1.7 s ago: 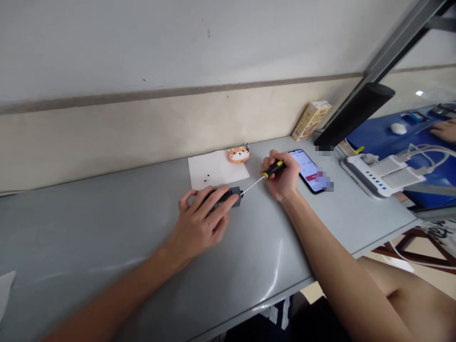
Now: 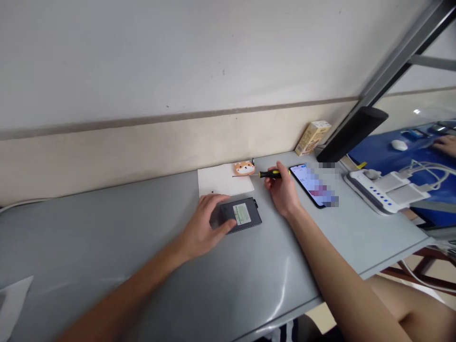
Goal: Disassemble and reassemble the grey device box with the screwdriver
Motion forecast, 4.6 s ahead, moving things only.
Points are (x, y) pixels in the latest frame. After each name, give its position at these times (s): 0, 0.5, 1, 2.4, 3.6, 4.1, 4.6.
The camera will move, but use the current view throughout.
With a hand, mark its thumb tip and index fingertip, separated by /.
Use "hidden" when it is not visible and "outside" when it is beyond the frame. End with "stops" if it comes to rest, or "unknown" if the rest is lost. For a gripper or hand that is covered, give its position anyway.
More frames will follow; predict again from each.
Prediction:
black and yellow screwdriver: (261, 175) (265, 175) (252, 190) (250, 189) (265, 184) stops
grey device box base with circuit board: (239, 216) (237, 212) (234, 210) (234, 210) (226, 214) stops
grey device box cover: (239, 216) (239, 213) (234, 210) (234, 209) (228, 212) (230, 210) (231, 210)
left hand: (232, 222)/(231, 202) (226, 213)/(225, 214) (201, 204)/(214, 203) (206, 215)/(218, 213) (215, 224)/(223, 216) (221, 224)/(235, 206) (220, 223)/(237, 204)
right hand: (278, 161)/(272, 171) (280, 162)/(278, 171) (264, 171)/(260, 183) (261, 170)/(257, 181) (278, 160)/(273, 178) stops

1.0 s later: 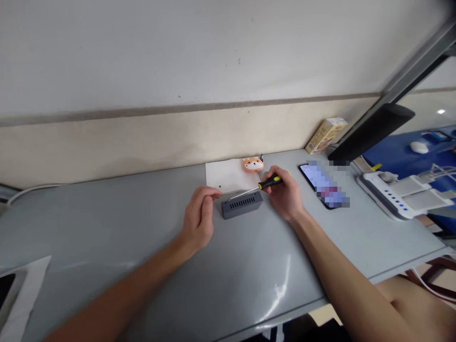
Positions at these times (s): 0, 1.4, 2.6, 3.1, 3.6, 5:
black and yellow screwdriver: (261, 186) (258, 185) (274, 181) (272, 182) (272, 182) (296, 217)
grey device box base with circuit board: (242, 205) (241, 205) (233, 208) (234, 206) (235, 206) (244, 207)
left hand: (209, 198)/(222, 197) (214, 209)/(226, 207) (222, 217)/(230, 211) (228, 218)/(243, 202) (227, 217)/(245, 199) (231, 201)/(231, 197)
right hand: (274, 167)/(269, 179) (271, 166)/(266, 178) (289, 157)/(283, 175) (289, 156)/(281, 173) (287, 157)/(282, 174) (304, 198)/(297, 217)

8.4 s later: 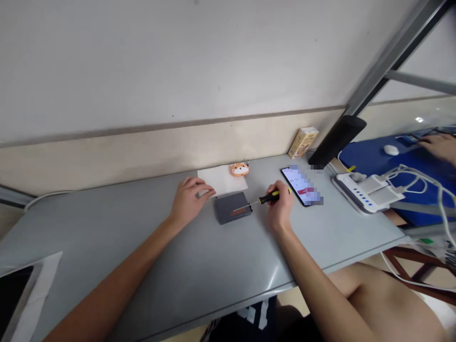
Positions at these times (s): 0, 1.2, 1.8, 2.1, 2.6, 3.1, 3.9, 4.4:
black and yellow screwdriver: (264, 199) (264, 197) (270, 195) (262, 203) (251, 211) (256, 203) (258, 199) (265, 199)
grey device box base with circuit board: (233, 209) (233, 209) (228, 216) (217, 222) (214, 223) (216, 222) (213, 221) (224, 232)
grey device box cover: (233, 207) (233, 207) (228, 214) (217, 219) (214, 220) (217, 220) (213, 219) (225, 231)
left hand: (214, 192)/(213, 192) (205, 183)/(208, 185) (220, 217)/(228, 210) (206, 203)/(214, 207) (204, 203)/(213, 211) (227, 224)/(228, 222) (202, 187)/(206, 184) (218, 224)/(218, 207)
right hand: (276, 181)/(271, 193) (276, 182)/(272, 190) (287, 180)/(280, 188) (270, 185)/(267, 199) (254, 190)/(253, 207) (268, 182)/(261, 197) (267, 181)/(261, 194) (279, 181)/(271, 195)

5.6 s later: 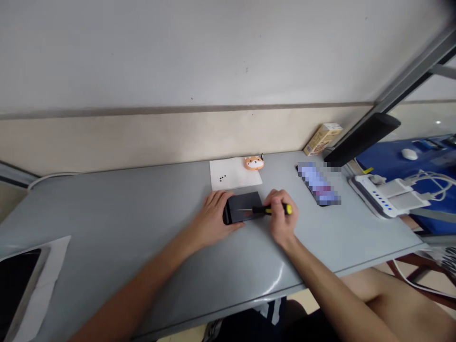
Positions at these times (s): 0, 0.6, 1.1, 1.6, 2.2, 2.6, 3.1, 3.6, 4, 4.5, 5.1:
black and yellow screwdriver: (264, 210) (280, 200) (279, 201) (280, 200) (279, 201) (280, 205) (283, 207) (272, 207) (272, 207) (255, 184) (266, 177)
grey device box cover: (246, 207) (265, 202) (266, 203) (267, 203) (267, 203) (265, 205) (271, 205) (265, 205) stops
left hand: (241, 225)/(238, 198) (245, 224)/(242, 195) (244, 223)/(241, 198) (245, 223)/(242, 200) (244, 224)/(242, 201) (240, 225)/(241, 200) (233, 223)/(236, 201) (235, 221)/(241, 211) (234, 220)/(242, 212) (234, 219)/(242, 212) (237, 219)/(244, 208)
right hand: (274, 199)/(269, 210) (292, 185)/(284, 195) (293, 186)/(285, 195) (292, 186)/(284, 194) (291, 185)/(283, 195) (292, 188)/(284, 199) (299, 191)/(291, 204) (282, 193)/(277, 206) (280, 192)/(277, 204) (253, 168)/(244, 168) (276, 158)/(269, 166)

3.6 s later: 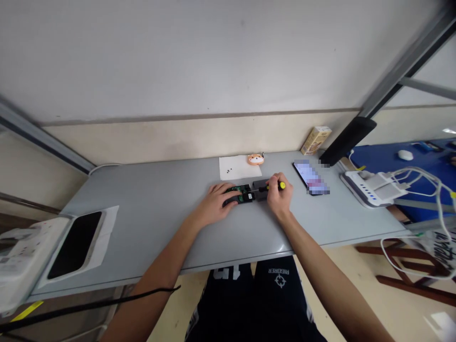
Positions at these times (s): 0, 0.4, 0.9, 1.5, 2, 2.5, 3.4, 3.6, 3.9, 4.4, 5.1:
black and yellow screwdriver: (265, 188) (265, 188) (251, 168) (260, 164) (259, 165) (257, 165) (257, 167) (259, 167) (259, 168) (260, 168) (254, 170)
left hand: (237, 202)/(242, 195) (236, 201)/(243, 196) (236, 201)/(243, 196) (239, 201)/(245, 193) (239, 202)/(246, 193) (238, 202)/(245, 193) (242, 197)/(246, 190) stops
right hand: (272, 177)/(270, 188) (271, 176)/(269, 187) (250, 156)/(244, 157) (267, 150)/(263, 157) (267, 148)/(261, 156) (268, 149)/(259, 156) (269, 148)/(264, 156) (272, 147)/(264, 156) (268, 149)/(265, 158) (269, 148)/(266, 158) (267, 150)/(261, 159)

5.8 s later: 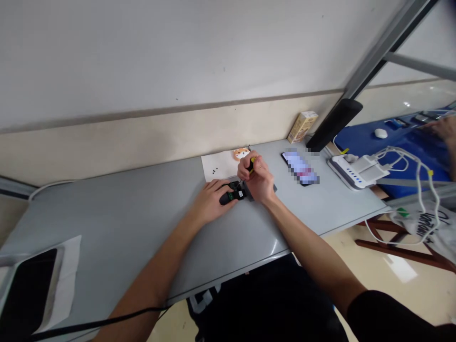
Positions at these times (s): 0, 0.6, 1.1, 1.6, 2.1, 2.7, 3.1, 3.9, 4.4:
black and yellow screwdriver: (249, 171) (250, 168) (250, 169) (247, 168) (249, 165) (235, 163) (240, 164) (246, 160) (246, 160)
right hand: (258, 154)/(250, 168) (257, 153)/(250, 168) (258, 153)/(250, 168) (253, 155)/(247, 168) (256, 153)/(250, 165) (239, 143)/(230, 153) (246, 143)/(240, 154) (254, 141)/(243, 146) (255, 139)/(247, 149)

